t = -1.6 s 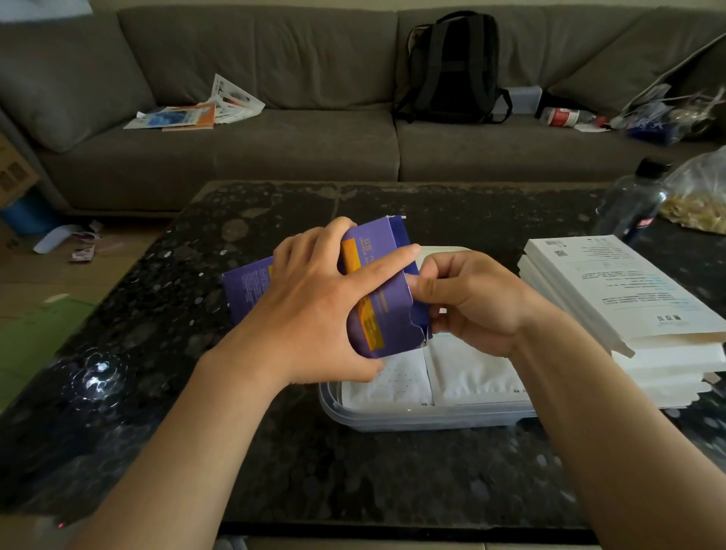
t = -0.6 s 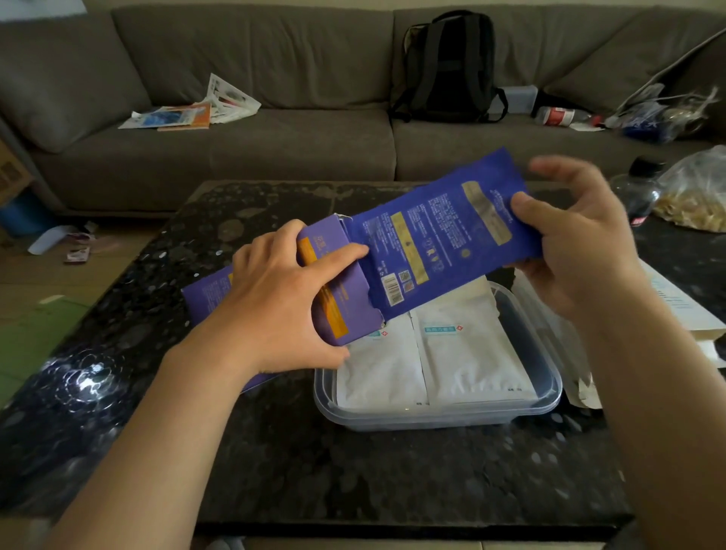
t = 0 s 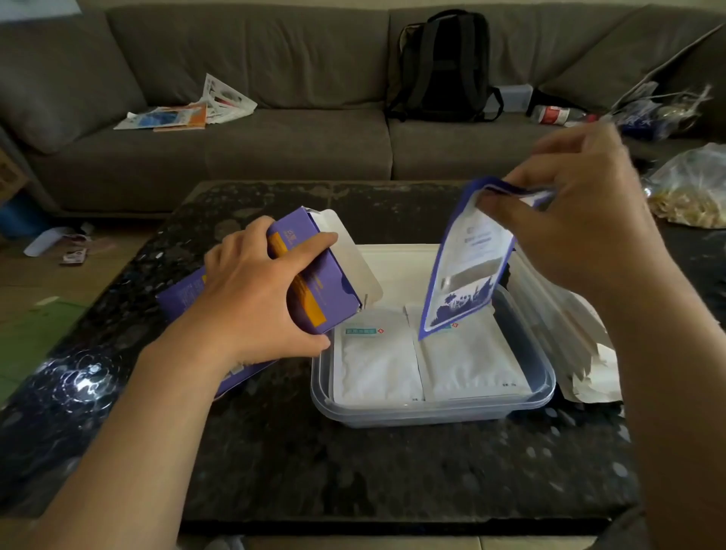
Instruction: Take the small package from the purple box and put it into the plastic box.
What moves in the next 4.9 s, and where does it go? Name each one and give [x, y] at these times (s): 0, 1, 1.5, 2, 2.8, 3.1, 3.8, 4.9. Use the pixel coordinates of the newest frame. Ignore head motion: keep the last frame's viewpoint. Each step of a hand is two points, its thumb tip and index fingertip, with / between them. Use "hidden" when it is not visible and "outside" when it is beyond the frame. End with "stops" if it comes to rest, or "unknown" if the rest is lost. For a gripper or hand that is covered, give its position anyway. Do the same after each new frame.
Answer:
purple cardboard box: [268, 297] [256, 294] [266, 297] [270, 300] [314, 307] [316, 308] [312, 302] [273, 311]
purple and white sachet: [474, 256] [427, 350] [428, 345] [421, 347] [429, 351] stops
purple and white sachet: hidden hidden hidden hidden hidden hidden [400, 309] [406, 262]
left hand: [334, 343]/[331, 224] [329, 335]/[316, 217] [335, 340]/[327, 223] [339, 346]/[332, 228] [371, 376]/[368, 215] [374, 373]/[373, 218] [371, 369]/[396, 246] [341, 362]/[350, 253]
right hand: [481, 198]/[488, 194] [392, 384]/[393, 311] [363, 367]/[373, 307] [363, 364]/[369, 310] [386, 299]/[400, 295] [382, 297]/[389, 299] [380, 298]/[384, 304] [441, 249]/[438, 238]

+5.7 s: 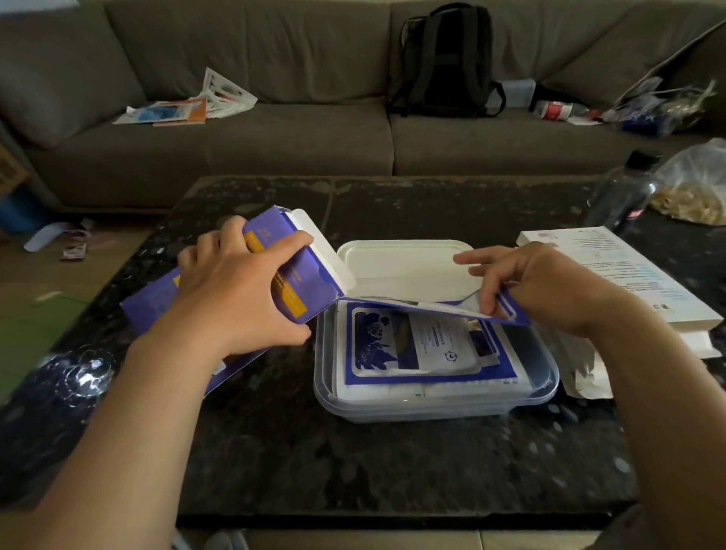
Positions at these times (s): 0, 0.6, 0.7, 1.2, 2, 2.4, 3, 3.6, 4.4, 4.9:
purple cardboard box: [238, 297] [239, 305] [242, 306] [256, 305] [263, 310] [282, 309] [318, 305] [305, 303] [276, 303] [245, 307]
purple and white sachet: [437, 306] [432, 329] [427, 331] [418, 339] [422, 341] [431, 348] stops
purple and white sachet: hidden hidden hidden hidden hidden hidden [402, 305] [404, 275] [419, 260] [451, 309]
left hand: [314, 331]/[304, 225] [318, 335]/[305, 231] [320, 333]/[306, 231] [332, 336]/[321, 231] [336, 347]/[331, 240] [347, 357]/[354, 231] [375, 370]/[381, 215] [368, 368]/[391, 246] [341, 361]/[356, 247] [315, 353]/[319, 242]
right hand: [488, 309]/[481, 318] [483, 315]/[474, 331] [481, 313]/[469, 328] [362, 364]/[366, 317] [382, 364]/[371, 309] [414, 287]/[408, 289] [390, 283]/[391, 294] [401, 262]/[408, 273] [483, 266]/[476, 243] [483, 277]/[495, 270]

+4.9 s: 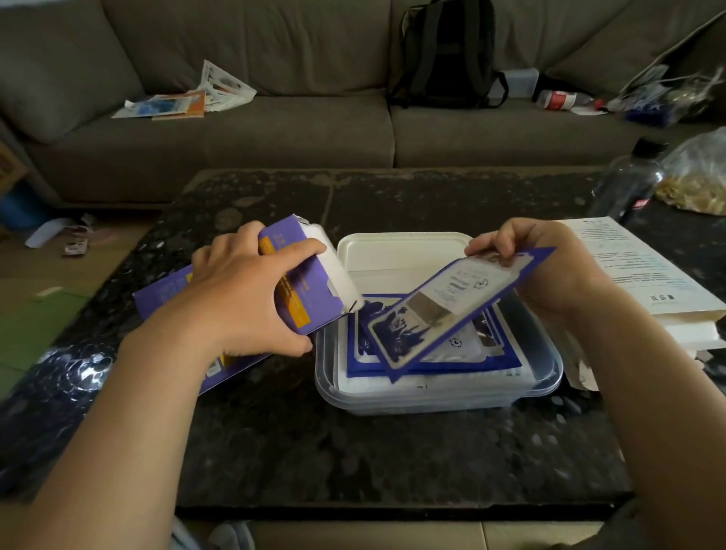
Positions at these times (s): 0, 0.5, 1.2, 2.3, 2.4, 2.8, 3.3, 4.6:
purple cardboard box: [245, 299] [247, 298] [267, 299] [269, 305] [270, 303] [279, 301] [319, 299] [286, 297]
purple and white sachet: [454, 301] [426, 326] [429, 330] stops
left hand: [316, 346]/[319, 234] [320, 341]/[316, 227] [334, 345]/[335, 232] [333, 351]/[337, 238] [334, 350]/[338, 237] [341, 348]/[347, 230] [375, 367]/[382, 208] [352, 359]/[350, 216]
right hand: [486, 268]/[499, 260] [483, 301]/[465, 284] [385, 353]/[378, 298] [372, 377]/[362, 303] [370, 379]/[362, 304] [372, 359]/[369, 304] [396, 300]/[405, 285] [416, 266]/[412, 248]

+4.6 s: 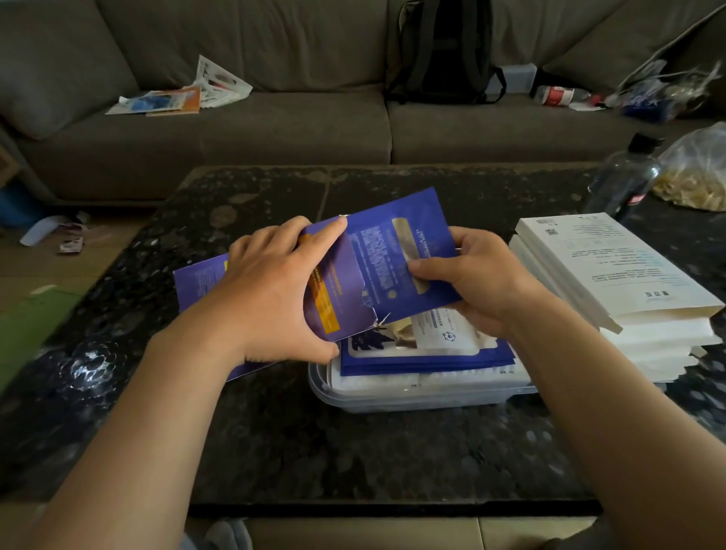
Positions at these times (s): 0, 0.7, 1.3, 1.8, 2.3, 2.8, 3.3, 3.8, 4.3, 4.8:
purple cardboard box: [278, 295] [241, 292] [235, 289] [245, 290] [250, 291] [260, 294] [285, 291] [310, 291] [280, 288] [260, 286]
purple and white sachet: [391, 259] [435, 235] [431, 314] [428, 319] [423, 323] [427, 325] [432, 331] stops
purple and white sachet: hidden hidden hidden hidden hidden hidden hidden [403, 282] [398, 263] [408, 249]
left hand: [345, 357]/[343, 213] [314, 336]/[299, 198] [309, 332]/[284, 192] [318, 331]/[298, 192] [321, 335]/[301, 195] [330, 343]/[315, 202] [349, 356]/[346, 203] [371, 368]/[386, 215] [346, 359]/[351, 208] [330, 353]/[330, 202]
right hand: [410, 263]/[406, 245] [476, 245]/[471, 211] [489, 304]/[458, 301] [448, 274]/[421, 265] [364, 336]/[367, 292] [366, 334]/[364, 296] [405, 258]/[412, 250] [386, 297]/[395, 278] [406, 261]/[413, 249] [446, 246]/[435, 216]

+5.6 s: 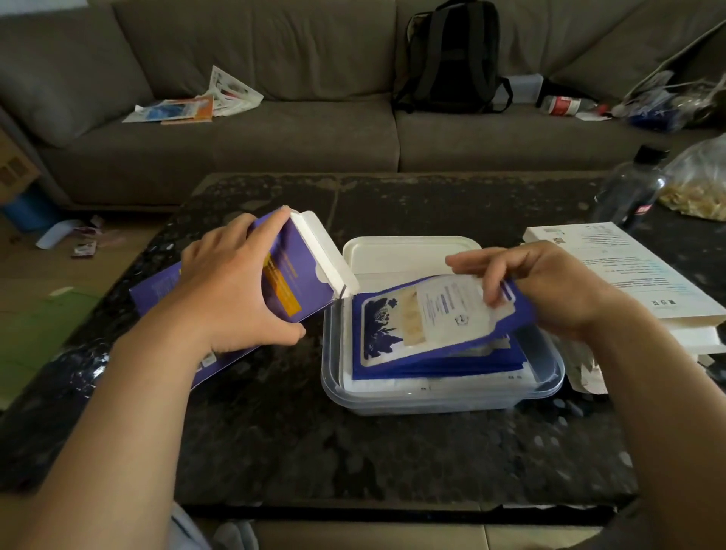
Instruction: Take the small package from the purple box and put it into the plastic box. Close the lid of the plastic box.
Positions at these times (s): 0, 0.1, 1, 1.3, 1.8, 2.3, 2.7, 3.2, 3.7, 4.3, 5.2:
purple cardboard box: [239, 294] [242, 295] [264, 294] [285, 294] [322, 276] [329, 282] [344, 271] [555, 185] [663, 259] [656, 261] [656, 261]
purple and white sachet: [438, 318] [436, 325] [435, 331] [434, 331] [435, 338] stops
left hand: [308, 338]/[288, 205] [309, 336]/[289, 203] [330, 340]/[314, 200] [343, 349]/[333, 200] [377, 355]/[369, 183] [384, 365]/[388, 196] [402, 349]/[413, 196] [462, 288]/[452, 226] [457, 309]/[442, 277] [455, 328]/[438, 285] [360, 240]/[348, 222]
right hand: [478, 307]/[490, 306] [488, 310]/[482, 320] [375, 343]/[374, 294] [372, 343]/[377, 312] [389, 288]/[406, 257] [397, 269]/[413, 259] [419, 245]/[419, 246] [611, 222]/[613, 222] [703, 280]/[706, 281] outside/[715, 335] [461, 246]/[474, 232]

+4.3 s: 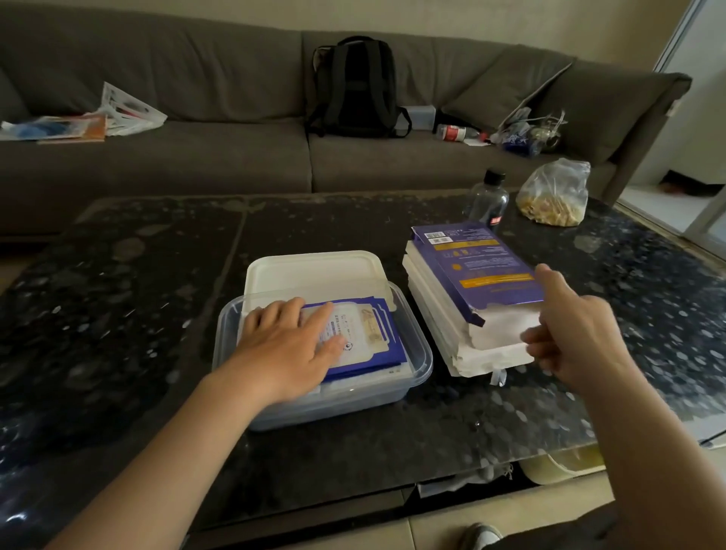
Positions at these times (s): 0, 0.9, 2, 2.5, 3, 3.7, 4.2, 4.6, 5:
white plastic lid: [318, 279] [309, 275] [287, 219] [315, 314] [323, 338] [317, 341] stops
left hand: [343, 334]/[330, 297] [257, 260]/[247, 242] [136, 199]/[183, 221] [211, 324]/[213, 300] [220, 350]/[228, 324] [286, 330]/[259, 297] [328, 340]/[301, 289] [315, 330]/[298, 288] [310, 358]/[296, 308]
right hand: [537, 266]/[530, 315] [354, 259]/[367, 245] [399, 173]/[380, 196] [396, 293]/[376, 277] [400, 325]/[393, 304] [351, 318]/[373, 285] [326, 323]/[343, 278] [323, 321]/[339, 278] [319, 346]/[331, 296]

